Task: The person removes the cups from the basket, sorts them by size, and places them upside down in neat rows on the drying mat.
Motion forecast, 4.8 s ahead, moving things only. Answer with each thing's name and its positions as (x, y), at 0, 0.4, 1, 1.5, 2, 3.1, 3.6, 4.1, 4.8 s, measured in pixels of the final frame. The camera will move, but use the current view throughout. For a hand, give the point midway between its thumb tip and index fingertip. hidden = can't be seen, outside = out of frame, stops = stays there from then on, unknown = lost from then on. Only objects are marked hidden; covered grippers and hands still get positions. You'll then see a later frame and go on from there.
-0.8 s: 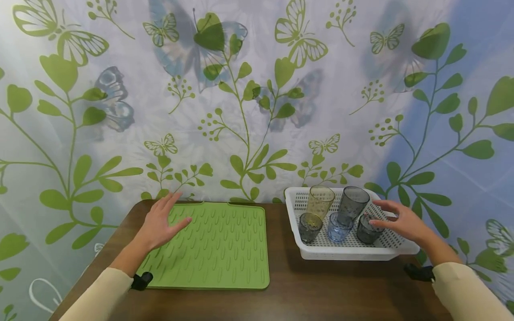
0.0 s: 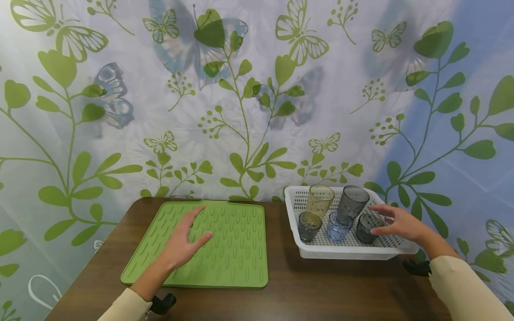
small dark gray cup: (369, 228) (369, 228) (369, 228) (369, 228) (366, 227) (369, 221) (367, 217) (362, 214) (338, 210)
left hand: (210, 220) (216, 223) (219, 225) (218, 226) (217, 227) (225, 228) (238, 224) (244, 223) (250, 220)
right hand: (374, 219) (372, 219) (372, 221) (372, 222) (372, 223) (374, 216) (372, 212) (366, 209) (342, 206)

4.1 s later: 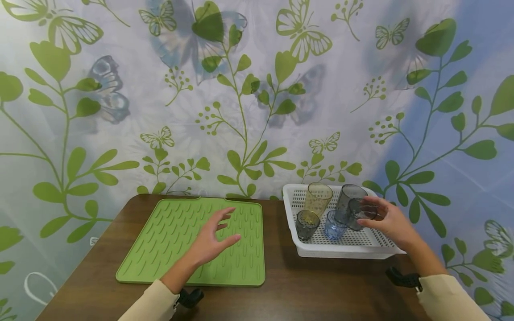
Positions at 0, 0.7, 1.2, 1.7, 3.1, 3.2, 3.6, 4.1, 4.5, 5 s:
small dark gray cup: (360, 214) (337, 209) (322, 209) (308, 209) (288, 203) (287, 202) (280, 202) (274, 201) stops
left hand: (241, 222) (247, 219) (254, 218) (259, 212) (267, 204) (267, 204) (269, 202) stops
right hand: (364, 209) (341, 205) (326, 205) (313, 204) (288, 201) (286, 201) (282, 200) (276, 202) stops

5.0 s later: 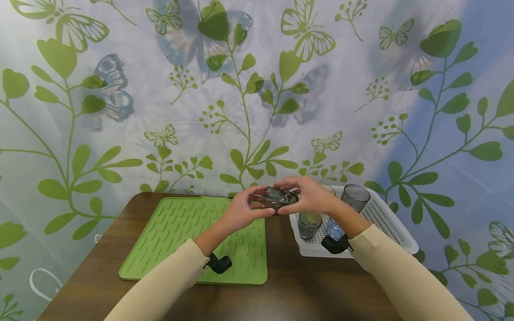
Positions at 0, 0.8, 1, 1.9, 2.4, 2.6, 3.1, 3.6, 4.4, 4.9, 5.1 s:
small dark gray cup: (278, 199) (277, 202) (275, 202) (272, 207) (268, 208) (266, 208) (257, 210) (245, 211) (230, 210) stops
left hand: (274, 198) (270, 200) (268, 201) (264, 206) (259, 207) (255, 208) (221, 218) (187, 225) (154, 254) (147, 259) (145, 259)
right hand: (280, 198) (288, 197) (287, 199) (281, 205) (277, 207) (275, 207) (265, 208) (255, 210) (239, 207) stops

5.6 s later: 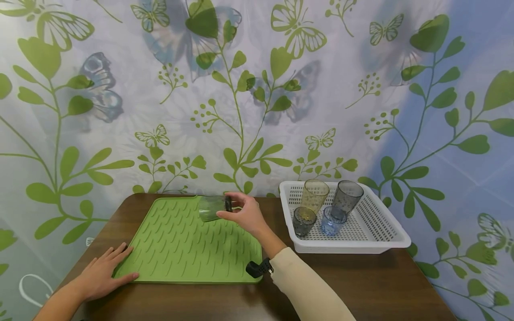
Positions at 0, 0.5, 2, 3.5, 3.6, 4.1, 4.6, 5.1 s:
small dark gray cup: (214, 208) (208, 208) (188, 208) (178, 207) (176, 208) (175, 209) stops
right hand: (223, 203) (216, 203) (192, 202) (178, 202) (177, 202) stops

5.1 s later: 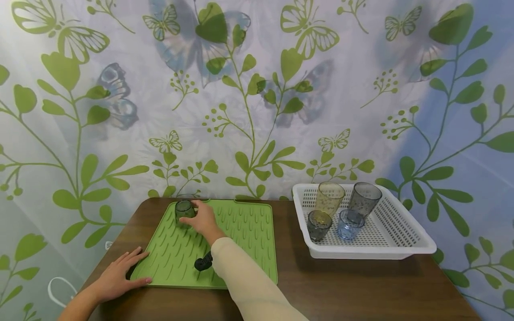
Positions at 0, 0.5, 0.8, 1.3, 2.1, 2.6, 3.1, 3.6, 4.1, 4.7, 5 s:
left hand: (152, 266) (152, 266) (153, 266) (152, 266) (151, 265) (157, 254) (185, 237) (212, 225) (233, 218) (252, 214) (262, 215)
right hand: (188, 210) (187, 211) (187, 212) (198, 201) (227, 187) (245, 185) (266, 188) (283, 190) (302, 192) (330, 200) (342, 205)

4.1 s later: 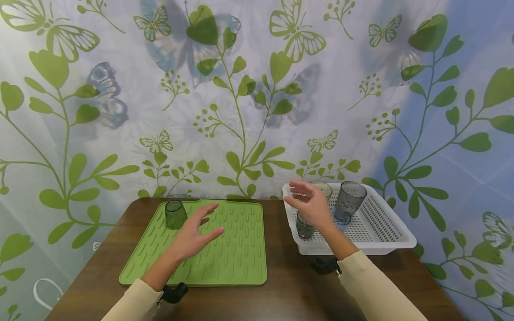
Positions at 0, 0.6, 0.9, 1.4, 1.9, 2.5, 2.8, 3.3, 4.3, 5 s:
small blue cup: (340, 222) (340, 222) (340, 222) (340, 222) (340, 222) (340, 222) (337, 221) (338, 220) (313, 209) (282, 212)
left hand: (224, 216) (242, 212) (252, 213) (260, 214) (262, 216) (268, 220) (269, 221) (269, 221) (257, 219) (258, 220)
right hand: (291, 190) (318, 198) (329, 203) (337, 210) (342, 214) (343, 218) (342, 219) (343, 217) (317, 207) (286, 211)

